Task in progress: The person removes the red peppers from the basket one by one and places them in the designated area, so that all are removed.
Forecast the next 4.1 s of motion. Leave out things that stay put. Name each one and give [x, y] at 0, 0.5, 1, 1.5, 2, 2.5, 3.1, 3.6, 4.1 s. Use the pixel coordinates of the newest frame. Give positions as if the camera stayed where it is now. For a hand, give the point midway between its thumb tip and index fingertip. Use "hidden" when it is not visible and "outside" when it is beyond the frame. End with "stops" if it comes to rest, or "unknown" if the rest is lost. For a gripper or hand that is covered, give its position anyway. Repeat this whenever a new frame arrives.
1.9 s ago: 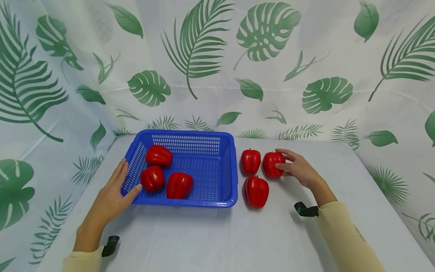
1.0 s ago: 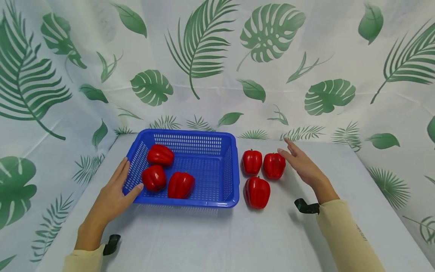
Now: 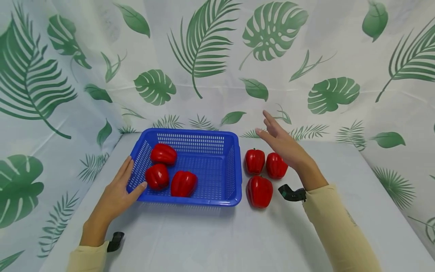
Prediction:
right hand: [266, 121] [238, 123] [210, 129] [193, 144] [188, 159] [190, 173] [189, 175] stops

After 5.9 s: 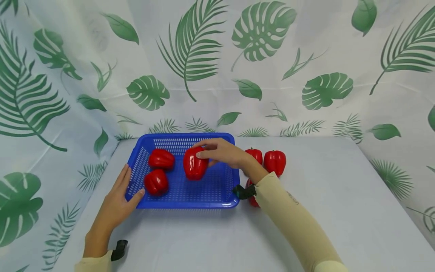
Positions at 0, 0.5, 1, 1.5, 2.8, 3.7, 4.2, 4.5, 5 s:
red bell pepper: [195, 163] [206, 160] [219, 158] [235, 156] [276, 169] [290, 185] [287, 190] [285, 192] [284, 193]
right hand: [202, 153] [213, 149] [226, 147] [243, 145] [286, 159] [302, 174] [298, 180] [295, 182] [294, 184]

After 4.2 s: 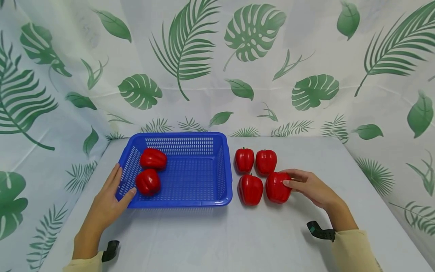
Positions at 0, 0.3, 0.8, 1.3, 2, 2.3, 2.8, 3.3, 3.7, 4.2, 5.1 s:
right hand: [288, 178] [286, 180] [285, 181] [284, 181] [294, 165] [303, 151] [293, 135] [268, 127] [248, 122] [221, 120] [181, 132]

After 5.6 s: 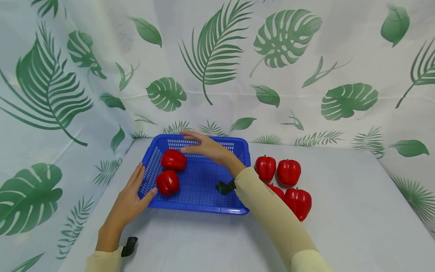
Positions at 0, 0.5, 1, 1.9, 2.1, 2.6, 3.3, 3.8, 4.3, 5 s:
red bell pepper: [174, 161] [174, 161] [174, 161] [174, 160] [174, 162] [175, 164] [183, 155] [197, 147] [219, 141] [256, 145]
right hand: [188, 141] [180, 147] [179, 152] [178, 157] [179, 158] [181, 160] [189, 149] [204, 141] [228, 135] [264, 138]

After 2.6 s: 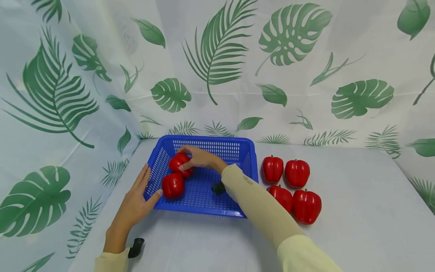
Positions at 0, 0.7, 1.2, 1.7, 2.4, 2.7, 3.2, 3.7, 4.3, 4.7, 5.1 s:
red bell pepper: [181, 165] [188, 157] [203, 149] [225, 143] [263, 148] [280, 150] [311, 161] [334, 170] [334, 177] [331, 179] [328, 181]
right hand: [186, 161] [194, 150] [209, 142] [233, 135] [271, 138] [287, 141] [318, 151] [341, 157] [342, 165] [338, 168] [336, 171]

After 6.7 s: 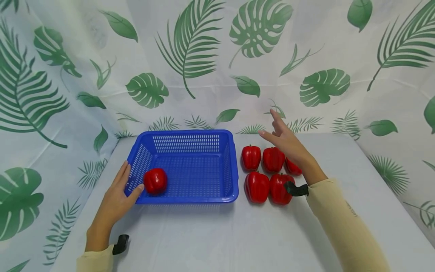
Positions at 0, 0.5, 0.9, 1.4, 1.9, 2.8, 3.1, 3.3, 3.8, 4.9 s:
right hand: [273, 121] [242, 120] [212, 124] [184, 131] [168, 139] [163, 161] [163, 169] [163, 173] [163, 176] [159, 175]

